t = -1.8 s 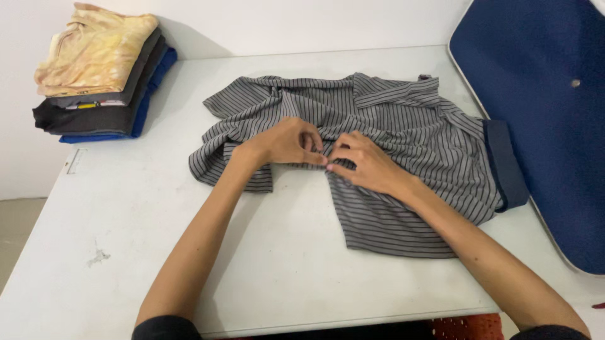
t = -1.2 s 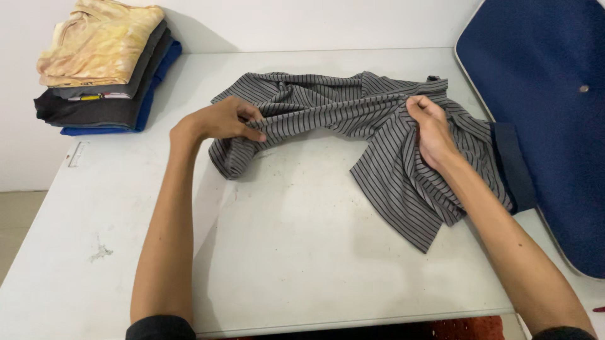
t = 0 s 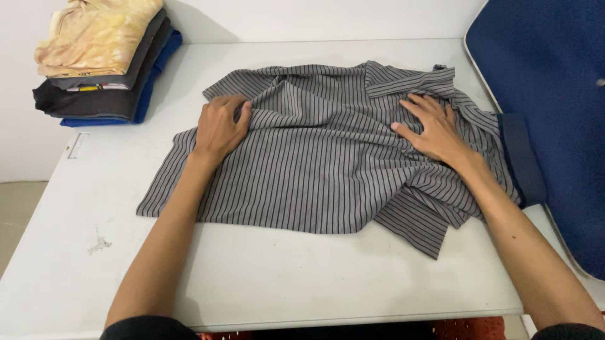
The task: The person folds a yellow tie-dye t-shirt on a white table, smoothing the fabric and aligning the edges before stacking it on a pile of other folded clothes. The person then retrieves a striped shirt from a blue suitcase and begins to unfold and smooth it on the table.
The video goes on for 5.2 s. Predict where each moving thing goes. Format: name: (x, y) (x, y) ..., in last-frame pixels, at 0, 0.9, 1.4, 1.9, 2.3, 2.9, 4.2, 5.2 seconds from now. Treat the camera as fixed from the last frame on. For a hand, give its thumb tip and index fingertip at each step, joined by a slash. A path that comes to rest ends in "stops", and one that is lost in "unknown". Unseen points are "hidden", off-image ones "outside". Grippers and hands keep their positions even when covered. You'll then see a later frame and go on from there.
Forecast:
gray striped shirt: (336, 151) (330, 168) (336, 164) (336, 169) (334, 188) (340, 187) (323, 184) (327, 184)
left hand: (247, 107)/(242, 103) (204, 85)/(198, 87) (232, 33)/(228, 31) (250, 76)/(241, 68) (236, 106)/(219, 86) (209, 98)/(191, 95) (189, 109)/(181, 100) (198, 90)/(182, 75)
right hand: (394, 131)/(404, 104) (441, 70)/(442, 70) (419, 40)/(431, 18) (411, 65)/(414, 67) (402, 98)/(408, 85) (383, 96)/(388, 83) (250, 84)/(248, 72) (255, 75)/(249, 69)

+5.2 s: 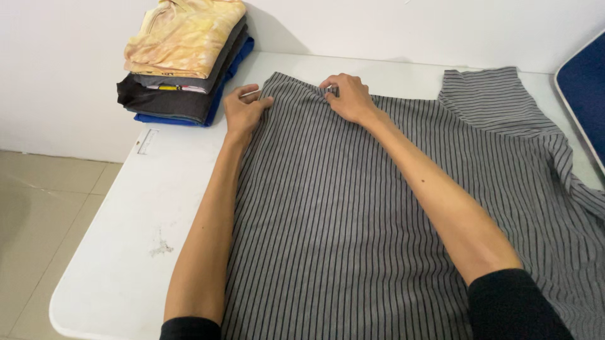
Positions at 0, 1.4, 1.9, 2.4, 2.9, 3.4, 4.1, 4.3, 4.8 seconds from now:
gray striped shirt: (383, 217) (376, 216) (377, 208) (381, 209) (372, 206) (377, 205) (365, 197) (368, 195) (371, 194)
left hand: (270, 104)/(256, 87) (264, 97)/(247, 86) (324, 101)/(311, 83) (294, 104)/(280, 84) (318, 101)/(304, 84) (311, 100)/(288, 81) (354, 103)/(340, 84) (367, 103)/(355, 83) (369, 104)/(355, 83)
right hand: (328, 97)/(322, 89) (467, 124)/(476, 102) (447, 114)/(458, 94) (505, 127)/(514, 110) (476, 113)/(480, 103) (449, 100)/(455, 84) (534, 141)/(538, 140) (545, 131)/(549, 132) (529, 113)/(539, 119)

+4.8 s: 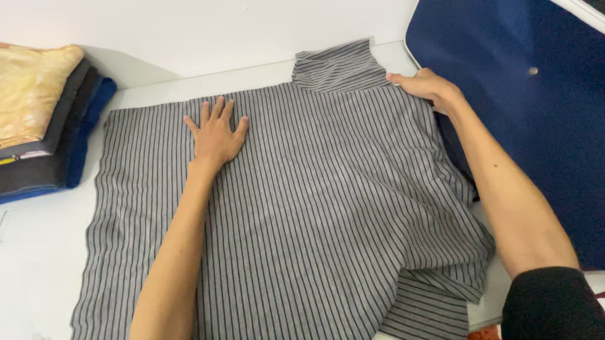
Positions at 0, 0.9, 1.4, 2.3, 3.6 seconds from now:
gray striped shirt: (284, 203) (285, 209) (286, 210) (287, 211) (293, 216)
left hand: (244, 120)/(228, 102) (246, 121)/(230, 103) (225, 122)/(208, 105) (225, 125)/(209, 108) (196, 146)/(195, 135)
right hand: (394, 86)/(407, 87) (393, 86)/(386, 76) (360, 100)/(365, 73) (313, 132)/(314, 109) (310, 136)/(308, 111)

